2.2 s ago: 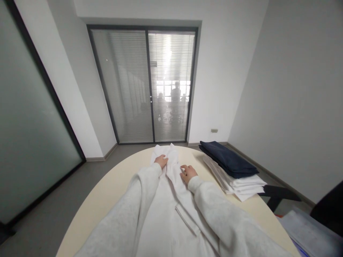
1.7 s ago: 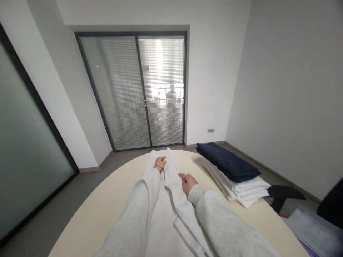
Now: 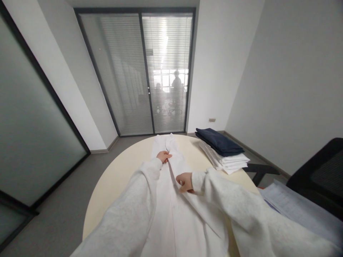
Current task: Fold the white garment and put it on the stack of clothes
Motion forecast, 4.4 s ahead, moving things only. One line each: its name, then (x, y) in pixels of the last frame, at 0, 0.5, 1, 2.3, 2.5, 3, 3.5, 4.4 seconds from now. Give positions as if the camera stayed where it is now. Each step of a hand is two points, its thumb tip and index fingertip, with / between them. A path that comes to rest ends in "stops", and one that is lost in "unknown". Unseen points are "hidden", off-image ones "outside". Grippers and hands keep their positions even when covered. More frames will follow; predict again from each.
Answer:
white shirt: (174, 196) (173, 195) (173, 192) (168, 182) (164, 174) (167, 167) (166, 165) (168, 169)
left hand: (173, 155)/(170, 156) (172, 156)/(169, 155) (171, 155)/(168, 154) (169, 157)/(168, 152) (167, 167)/(165, 158) (169, 165)/(166, 156) (186, 195)/(191, 178) (163, 169)/(158, 171)
right hand: (181, 193)/(181, 188) (180, 216)/(184, 206) unknown

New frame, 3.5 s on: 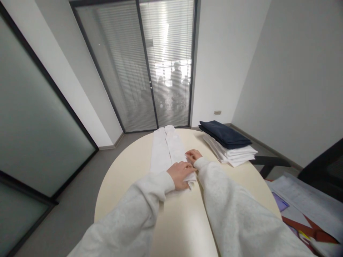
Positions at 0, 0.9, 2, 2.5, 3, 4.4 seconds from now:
white shirt: (169, 158) (171, 163) (170, 163) (173, 170) (172, 178) (171, 166)
left hand: (189, 187)/(195, 170) (167, 163)/(162, 165) (174, 177)/(166, 177) (174, 174)/(172, 175) (166, 173)/(169, 170) (161, 145)/(159, 146)
right hand: (187, 156)/(186, 155) (182, 162)/(182, 161) (175, 180)/(178, 182) (176, 163)/(173, 160) (183, 172)/(177, 167) (182, 146)/(181, 144)

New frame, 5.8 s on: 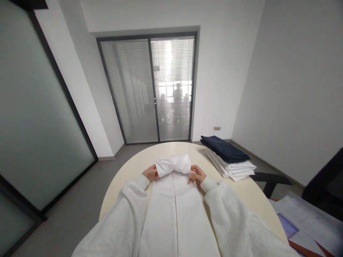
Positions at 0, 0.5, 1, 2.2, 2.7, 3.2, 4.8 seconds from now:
white shirt: (175, 200) (175, 207) (176, 196) (175, 187) stops
left hand: (161, 169)/(162, 166) (153, 188)/(155, 190) (164, 179)/(168, 174) (167, 167)/(162, 163) (156, 164)/(162, 161) (162, 158)/(158, 165) (160, 160)/(161, 158)
right hand: (189, 174)/(188, 169) (196, 187)/(195, 187) (186, 177)/(184, 174) (183, 165)/(185, 163) (190, 166)/(183, 160) unknown

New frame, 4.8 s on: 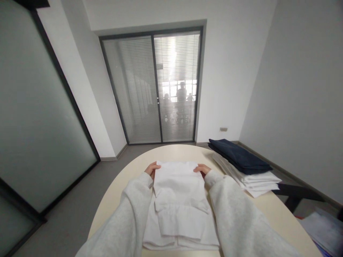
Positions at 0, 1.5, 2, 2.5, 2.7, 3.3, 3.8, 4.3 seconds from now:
white shirt: (180, 203) (181, 189) (178, 180) (179, 180) (178, 182) (178, 186) (177, 186) (178, 189)
left hand: (162, 168)/(163, 165) (166, 187)/(162, 168) (164, 185)/(159, 166) (163, 175)/(165, 170) (164, 182)/(164, 174) (161, 190)/(167, 182) (158, 210)/(162, 200) (176, 198)/(178, 185)

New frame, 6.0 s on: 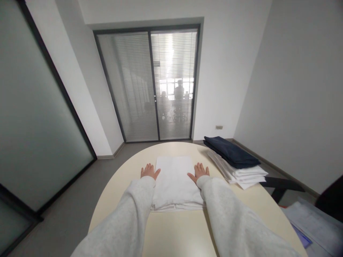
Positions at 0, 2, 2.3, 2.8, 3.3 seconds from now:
left hand: (160, 170)/(154, 166) (153, 174)/(157, 177) (170, 177)/(174, 172) (170, 182)/(170, 170) (163, 176)/(154, 168)
right hand: (188, 174)/(196, 166) (195, 172)/(193, 176) (176, 182)/(175, 172) (178, 185)/(179, 172) (184, 177)/(194, 167)

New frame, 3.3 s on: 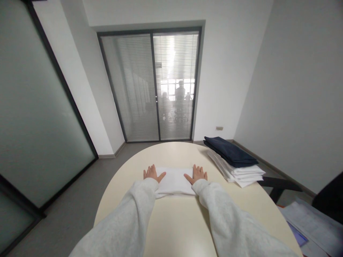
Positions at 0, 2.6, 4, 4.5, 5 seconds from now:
white shirt: (175, 182) hidden (235, 149) stops
left hand: (164, 173)/(155, 166) (160, 168)/(156, 163) (175, 180)/(175, 172) (172, 178)/(168, 166) (172, 183)/(169, 172)

